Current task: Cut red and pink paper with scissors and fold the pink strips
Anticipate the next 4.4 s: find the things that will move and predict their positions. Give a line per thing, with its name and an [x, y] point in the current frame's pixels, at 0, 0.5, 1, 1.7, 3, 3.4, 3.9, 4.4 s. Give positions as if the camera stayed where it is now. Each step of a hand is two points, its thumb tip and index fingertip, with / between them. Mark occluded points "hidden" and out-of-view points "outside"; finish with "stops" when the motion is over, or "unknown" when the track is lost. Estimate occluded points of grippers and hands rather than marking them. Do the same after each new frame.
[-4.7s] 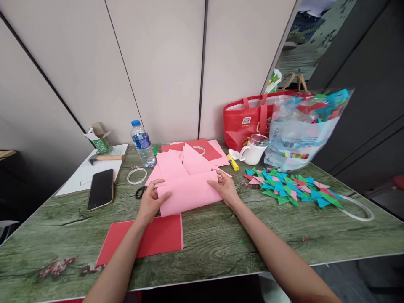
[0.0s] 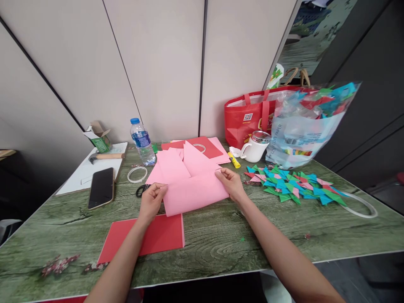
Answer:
pink paper sheet: [194, 194] [195, 195] [200, 208] [201, 209] [199, 210] [200, 210] [204, 211] [203, 213]
left hand: [168, 188]/[168, 189] [169, 188]/[168, 189] [174, 199]/[172, 202] [174, 202]/[179, 200] [205, 217]/[193, 208] [211, 226]/[191, 206] [211, 227]/[192, 206] [188, 239]/[189, 203]
right hand: [216, 174]/[217, 175] [217, 174]/[218, 176] [218, 189]/[221, 192] [219, 190]/[216, 189] [200, 213]/[202, 210] [204, 222]/[207, 214] [222, 216]/[222, 214] [231, 214]/[233, 214]

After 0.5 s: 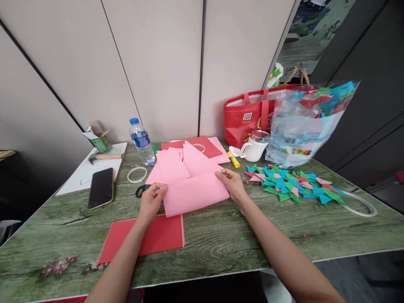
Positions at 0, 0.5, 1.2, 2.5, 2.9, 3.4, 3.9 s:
pink paper sheet: [194, 194] [200, 207] [200, 209] [198, 210] [200, 210] [204, 211] [202, 213]
left hand: [168, 188]/[168, 189] [174, 198]/[171, 202] [174, 202]/[179, 200] [204, 217]/[193, 207] [210, 226]/[191, 206] [211, 226]/[192, 206] [188, 239]/[188, 202]
right hand: [216, 173]/[218, 176] [218, 189]/[221, 192] [219, 190]/[216, 189] [200, 213]/[202, 209] [204, 222]/[206, 214] [222, 215]/[222, 214] [230, 214]/[232, 213]

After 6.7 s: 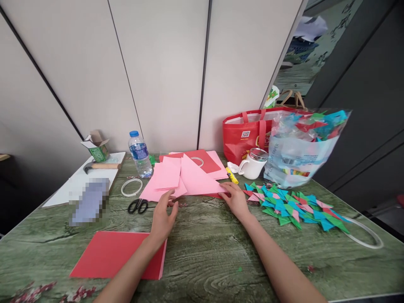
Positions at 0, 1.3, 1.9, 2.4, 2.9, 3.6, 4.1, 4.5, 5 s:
pink paper sheet: [198, 181] [187, 191] [190, 209] [192, 212] [194, 206] [196, 194] [196, 192] [196, 195] [196, 200]
left hand: [177, 202]/[176, 191] [169, 197]/[175, 188] [176, 205]/[176, 188] [178, 209]/[180, 202] [177, 209]/[179, 200] [165, 196]/[172, 183] [178, 201]/[180, 201] [179, 203]/[179, 198] [179, 203]/[175, 187]
right hand: [221, 192]/[219, 185] [219, 190]/[221, 193] [207, 209]/[210, 215] [213, 204]/[213, 210] [220, 200]/[216, 192] [219, 193]/[219, 190] [218, 194]/[218, 189] [219, 195]/[219, 180] [218, 193]/[220, 180]

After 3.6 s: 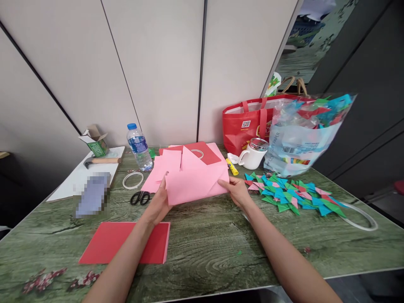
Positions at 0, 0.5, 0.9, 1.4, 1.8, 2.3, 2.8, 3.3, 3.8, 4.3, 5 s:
pink paper sheet: [196, 184] [196, 182] [196, 186] [197, 190] [194, 194] stops
left hand: [166, 186]/[172, 174] [178, 192]/[181, 191] [180, 194]/[179, 189] [179, 193]/[175, 178] [174, 188]/[170, 183] [173, 187]/[170, 185] [173, 187]/[170, 191] [174, 187]/[170, 182] stops
right hand: [219, 183]/[218, 180] [218, 184]/[218, 179] [219, 184]/[219, 170] [218, 183]/[220, 171] [215, 185]/[218, 176] stops

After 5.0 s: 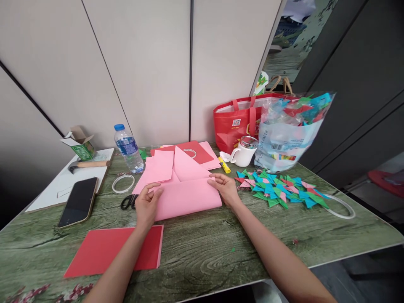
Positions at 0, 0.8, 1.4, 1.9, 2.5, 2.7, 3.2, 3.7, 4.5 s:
pink paper sheet: [187, 197] [187, 198] [187, 198] [187, 199] [187, 198] [187, 198] [187, 198] [188, 198] [189, 222]
left hand: [164, 189]/[160, 186] [164, 190]/[160, 186] [164, 190]/[161, 186] [165, 190]/[161, 185] [164, 191]/[160, 186] [164, 190]/[160, 185] [164, 190]/[161, 186] [165, 191]/[162, 187] [163, 213]/[161, 212]
right hand: [209, 182]/[209, 177] [211, 181]/[211, 177] [211, 181]/[211, 178] [210, 181]/[211, 178] [211, 180]/[210, 177] [211, 180]/[211, 177] [211, 180]/[211, 177] [211, 181]/[211, 179] [208, 202]/[211, 203]

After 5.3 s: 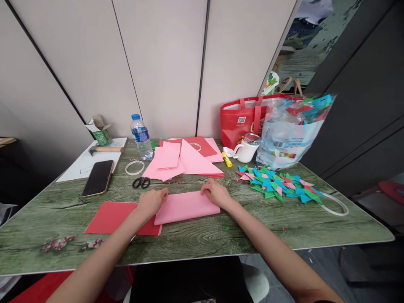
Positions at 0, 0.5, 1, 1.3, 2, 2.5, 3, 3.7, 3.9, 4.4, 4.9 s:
pink paper sheet: [187, 205] [188, 205] [190, 207] [189, 207] [190, 203] [190, 206] [190, 208] [187, 209] [186, 209] [185, 208] [179, 204]
left hand: [165, 196]/[166, 198] [174, 198]/[176, 201] [186, 206]/[189, 192] [188, 216]/[189, 191] [188, 228]/[189, 191] [189, 227]/[188, 191] [190, 226]/[187, 191] [167, 235]/[181, 203] [163, 232]/[176, 207] [161, 234]/[171, 218] [143, 189]/[148, 182]
right hand: [207, 190]/[203, 193] [202, 190]/[200, 193] [202, 197]/[199, 196] [199, 206]/[195, 207] [190, 222]/[190, 221] [193, 222]/[198, 221] [213, 217]/[217, 218] [213, 218]/[218, 220] [213, 218]/[218, 219] [213, 217]/[216, 214] [210, 201]/[205, 200]

